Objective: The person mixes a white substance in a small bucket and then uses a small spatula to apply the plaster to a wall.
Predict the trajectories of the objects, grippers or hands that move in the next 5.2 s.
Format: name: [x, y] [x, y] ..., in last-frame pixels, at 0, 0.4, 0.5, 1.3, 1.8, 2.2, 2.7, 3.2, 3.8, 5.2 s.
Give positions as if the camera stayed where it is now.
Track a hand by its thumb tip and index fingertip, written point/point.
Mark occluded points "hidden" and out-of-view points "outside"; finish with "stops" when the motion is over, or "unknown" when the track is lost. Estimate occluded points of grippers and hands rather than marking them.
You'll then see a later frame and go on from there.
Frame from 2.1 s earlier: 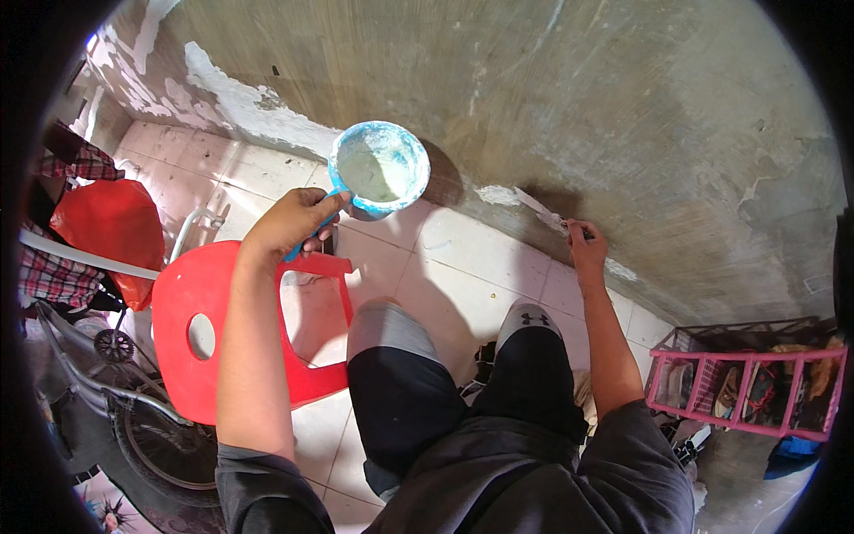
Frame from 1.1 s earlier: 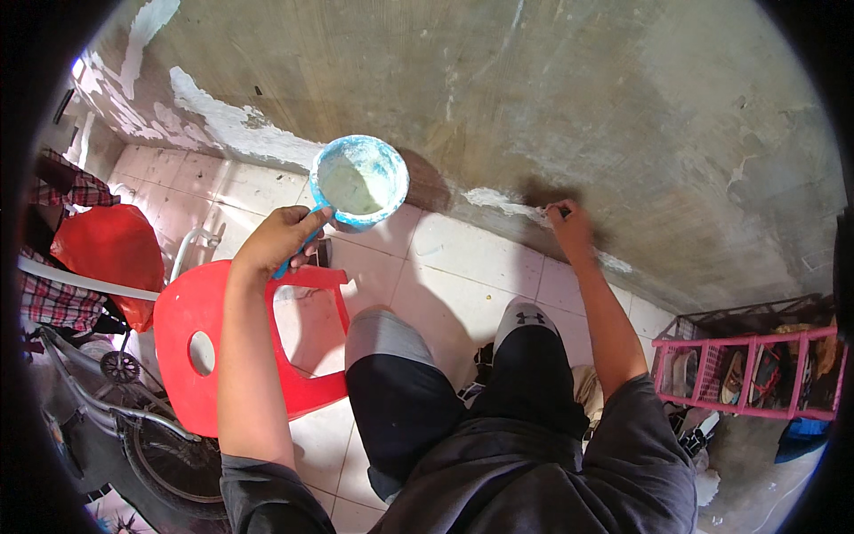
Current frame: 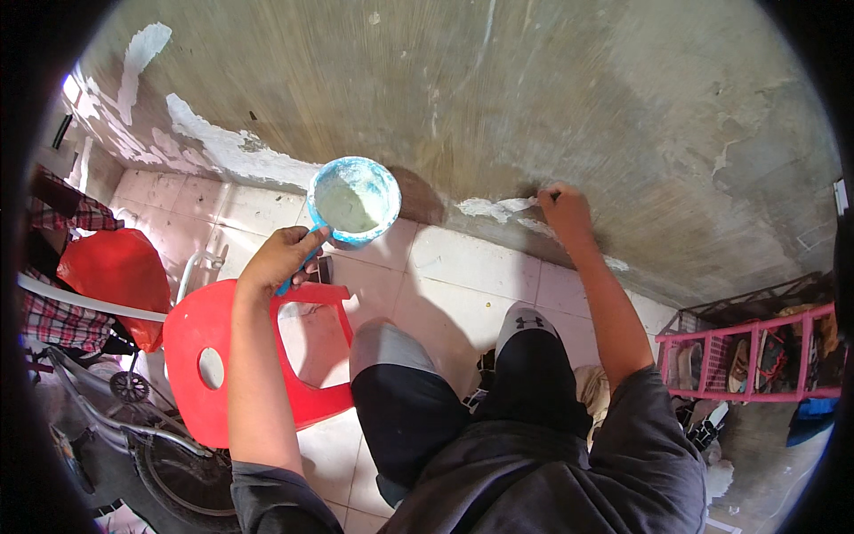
metal putty knife with dark handle: [531, 202] [525, 210] [523, 208] [525, 223] [523, 221] [526, 203] [532, 206] [490, 215] [491, 219] [507, 232]
right hand: [540, 195]/[547, 200] [534, 204]/[543, 208] [535, 200]/[544, 205] [528, 218]/[539, 218] [531, 213]/[544, 215] [539, 198]/[549, 204] [543, 201]/[553, 205] [500, 213]/[509, 219] [505, 220]/[512, 227] [520, 235]/[526, 242]

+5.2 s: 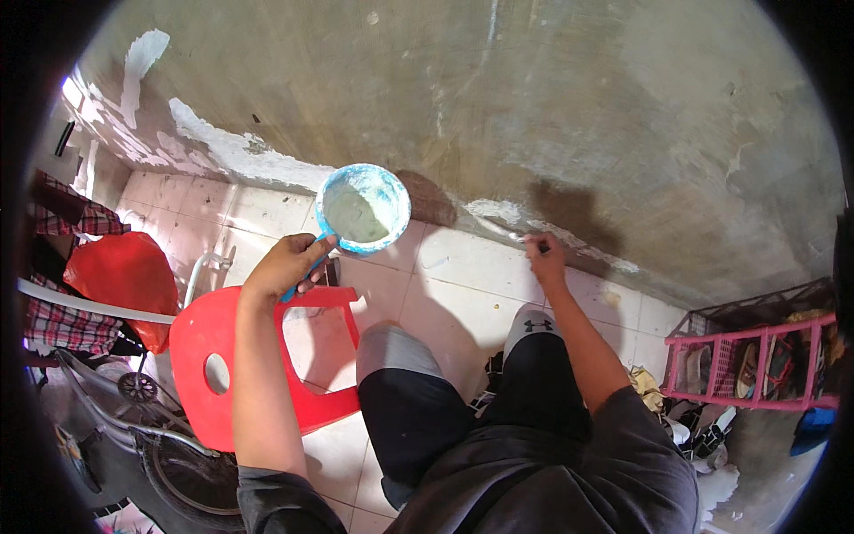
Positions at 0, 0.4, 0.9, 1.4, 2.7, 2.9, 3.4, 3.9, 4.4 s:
blue plastic scoop bucket with handle: [362, 210] [360, 210] [358, 211] [364, 211] [374, 218] [378, 216] [388, 224] [405, 244] [403, 247]
metal putty knife with dark handle: [511, 235] [518, 230] [498, 219] [559, 236] [531, 216] [558, 229] [550, 240] [453, 246] [415, 258]
left hand: [335, 237]/[322, 264] [335, 237]/[321, 263] [334, 238]/[322, 263] [341, 232]/[332, 255] [344, 247]/[331, 268] [345, 245]/[334, 267] [352, 253]/[345, 267] [364, 273]/[345, 285] [365, 273]/[348, 279]
right hand: [524, 238]/[531, 245] [529, 231]/[536, 236] [517, 224]/[521, 232] [566, 232]/[570, 243] [542, 214]/[551, 220] [569, 229]/[575, 237] [585, 265]/[587, 257] [468, 273]/[472, 257] [426, 278]/[424, 261]

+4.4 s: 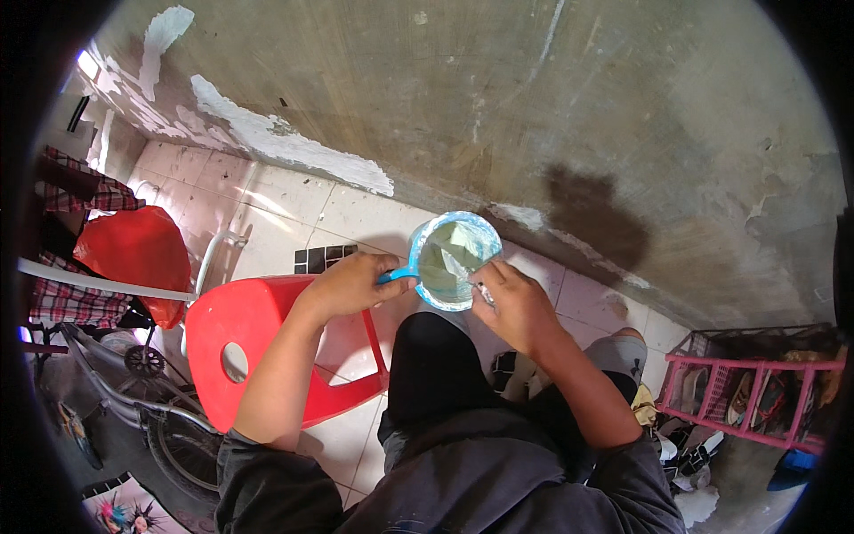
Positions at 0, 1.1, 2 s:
blue plastic scoop bucket with handle: [454, 262] [436, 232] [418, 197]
metal putty knife with dark handle: [467, 276] [513, 260] [533, 235]
left hand: [415, 286]/[393, 287] [406, 258]/[385, 275] [394, 230]/[378, 259]
right hand: [475, 297]/[476, 281] [552, 285]/[543, 276] [544, 243]/[545, 249]

